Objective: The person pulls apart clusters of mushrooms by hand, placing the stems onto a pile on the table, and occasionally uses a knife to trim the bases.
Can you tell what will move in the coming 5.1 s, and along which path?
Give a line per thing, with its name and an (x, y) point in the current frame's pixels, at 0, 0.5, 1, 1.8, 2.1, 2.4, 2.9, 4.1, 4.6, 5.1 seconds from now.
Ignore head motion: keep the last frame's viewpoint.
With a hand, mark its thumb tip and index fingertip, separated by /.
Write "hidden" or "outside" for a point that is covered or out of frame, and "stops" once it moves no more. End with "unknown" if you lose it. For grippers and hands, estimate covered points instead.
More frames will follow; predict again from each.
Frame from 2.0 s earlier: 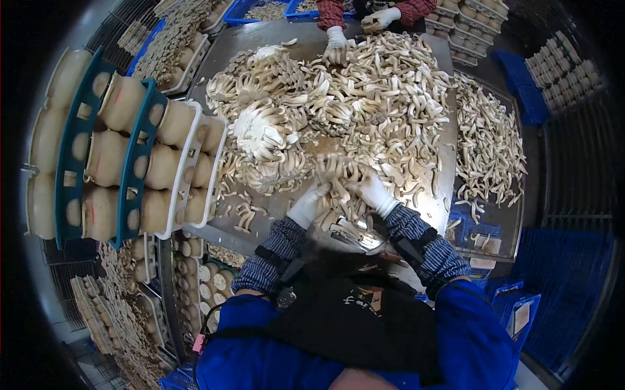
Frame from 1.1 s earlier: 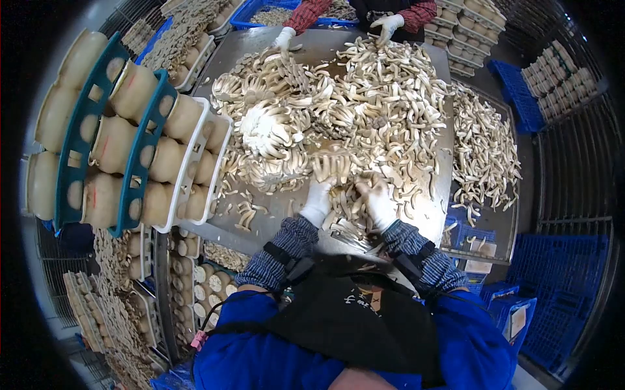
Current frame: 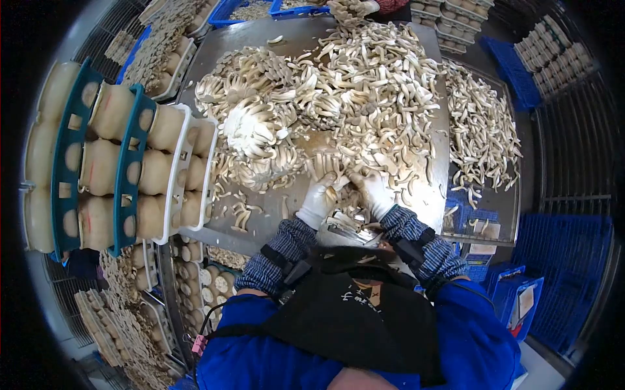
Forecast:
small fan-shaped mushroom cluster: (327, 166) (332, 167) (334, 168) (328, 162) (341, 168) (348, 167) (348, 161) (349, 136) hidden hidden
left hand: (328, 175)/(327, 160) (337, 182)/(335, 165) (341, 179)/(343, 163) (341, 174)/(329, 157) (348, 176)/(339, 160) (351, 178)/(343, 158) (352, 165)/(347, 153) (359, 144)/(357, 136) (333, 151)/(335, 150) (331, 160)/(325, 153)
right hand: (352, 173)/(349, 175) (345, 174)/(346, 169) (359, 170)/(354, 170) (368, 165)/(367, 162) (356, 176)/(356, 170) (361, 171)/(361, 169) (363, 168)/(361, 166) (369, 144)/(373, 131) (393, 153)/(397, 154) (400, 149)/(403, 142)

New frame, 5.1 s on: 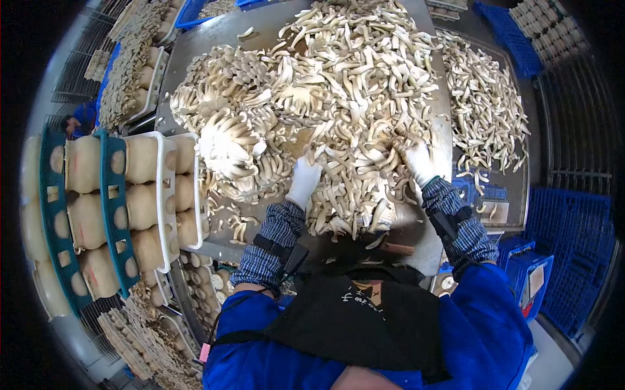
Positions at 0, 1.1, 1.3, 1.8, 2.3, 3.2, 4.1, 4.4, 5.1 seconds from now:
steel cleaver with wooden handle: (381, 247) (381, 247) (381, 247) (381, 247) (381, 247) (381, 247) (381, 247) (381, 247) (364, 207)
pile of loose mushroom stems: (366, 112) (366, 112) (361, 113) (360, 117) (360, 117) (360, 117) (360, 117) (360, 117) (360, 132)
left hand: (320, 164)/(313, 156) (311, 142)/(311, 135) (305, 149)/(303, 152) (300, 112)/(285, 110) (272, 125)/(287, 117) (316, 181)/(316, 170) (312, 169)/(306, 158) (325, 178)/(306, 150) (310, 191)/(305, 179)
right hand: (396, 143)/(399, 135) (353, 165)/(343, 151) (362, 117)/(354, 106) (322, 96)/(332, 80) (343, 126)/(342, 125) (380, 158)/(382, 157) (433, 194)/(433, 189) (444, 226)/(461, 216) (398, 229)/(405, 228)

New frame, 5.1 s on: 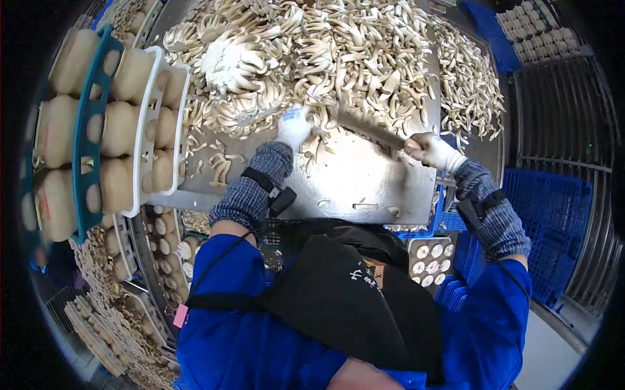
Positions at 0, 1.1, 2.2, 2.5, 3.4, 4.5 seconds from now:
steel cleaver with wooden handle: (373, 131) (330, 196) (331, 203) stops
pile of loose mushroom stems: (358, 78) (352, 60) (352, 60) (352, 60) (352, 60) (341, 54)
left hand: (311, 121)/(305, 110) (308, 92)/(305, 89) (304, 118)/(310, 109) (266, 153)/(276, 148) (275, 151)/(274, 144) (301, 123)/(304, 113)
right hand: (408, 151)/(413, 153) (364, 200)/(369, 183) (326, 104)/(324, 101) (315, 121)/(314, 109) (336, 117)/(330, 97) (334, 89)/(323, 79)

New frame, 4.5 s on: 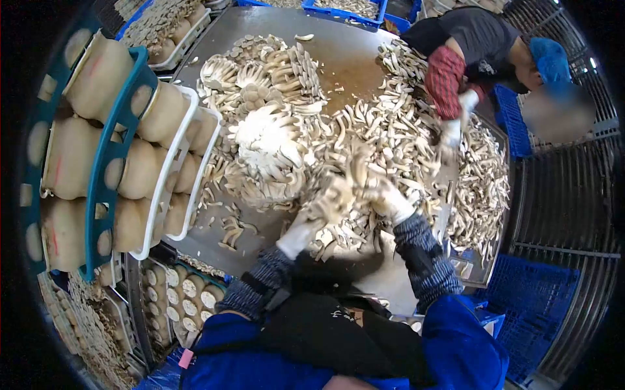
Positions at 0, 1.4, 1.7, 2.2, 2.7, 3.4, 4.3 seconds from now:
small clump of gray-capped mushrooms: hidden hidden (292, 268) (299, 257) (303, 262) stops
pile of loose mushroom stems: (376, 161) (382, 170) (372, 167) (375, 168) (375, 168) (376, 170) (385, 143)
left hand: (322, 222)/(326, 211) (342, 212)/(342, 203) (325, 230)/(322, 205) (296, 230)/(293, 216) (360, 191)/(360, 185) (344, 204)/(347, 188) (360, 180)/(367, 167)
right hand: (362, 198)/(353, 184) (366, 218)/(374, 206) (415, 157)/(424, 143) (419, 147)/(431, 139) (382, 209)/(385, 192) (395, 171)/(401, 160) (396, 170)/(413, 158)

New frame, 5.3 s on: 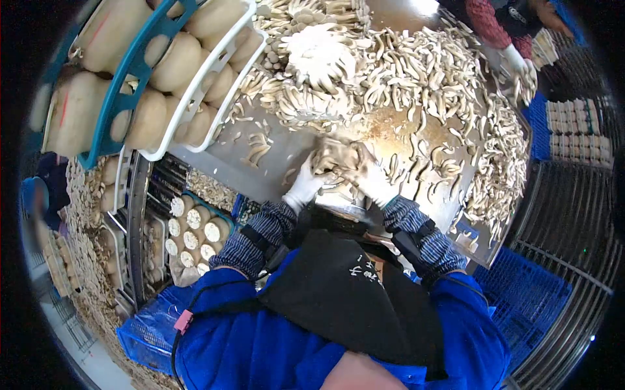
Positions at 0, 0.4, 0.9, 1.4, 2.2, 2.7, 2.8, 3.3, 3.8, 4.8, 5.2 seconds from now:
large mushroom cluster with white base: hidden hidden hidden (341, 124) (352, 139) (348, 125) (352, 128) (347, 140) (385, 163) (399, 149) (405, 153)
small clump of gray-capped mushrooms: (336, 159) (361, 164) (367, 171) (367, 171) hidden hidden hidden hidden hidden hidden hidden
left hand: (334, 174)/(322, 147) (348, 170)/(347, 140) (367, 141)/(370, 136) (348, 134)/(339, 112) (348, 148)/(354, 120) (333, 130)/(347, 122) (338, 131)/(351, 120) (342, 141)/(354, 134) (380, 159)/(390, 156) (411, 163)/(392, 136) (409, 157)/(405, 144)
right hand: (342, 174)/(349, 151) (407, 158)/(403, 157) (384, 148)/(378, 147) (394, 152)/(403, 140) (373, 158)/(381, 145) (383, 149)/(384, 138) (374, 147)/(376, 136) (432, 222)/(427, 222) (429, 217)/(437, 205) (406, 183)/(414, 170) (426, 177)/(426, 167)

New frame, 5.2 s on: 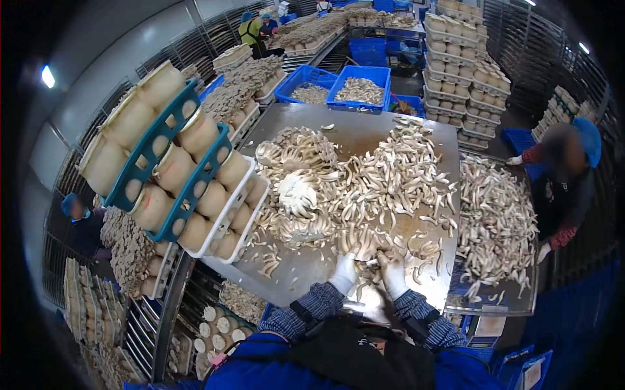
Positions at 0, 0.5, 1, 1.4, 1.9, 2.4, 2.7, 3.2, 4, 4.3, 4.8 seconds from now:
large mushroom cluster with white base: (361, 245) (363, 244) (346, 247) (362, 255) (359, 240) (369, 245) (364, 245) (361, 244) (356, 245) (365, 245) (366, 249)
left hand: (361, 246)/(361, 239) (360, 245)/(364, 241) (346, 248)/(357, 247) (358, 254)/(370, 256) (362, 252)/(357, 233) (370, 260)/(373, 245) (365, 253)/(363, 235) (362, 251)/(364, 236) (353, 246)/(359, 236) (365, 249)/(374, 244) (367, 261)/(362, 241)
right hand: (375, 255)/(377, 249) (369, 260)/(376, 247) (447, 310)/(449, 307) (454, 311)/(456, 309) (372, 259)/(380, 242) (379, 265)/(376, 253) (380, 257)/(382, 245) (384, 258)/(382, 256) (372, 268)/(374, 259) (375, 273)/(373, 257) (374, 263)/(370, 255)

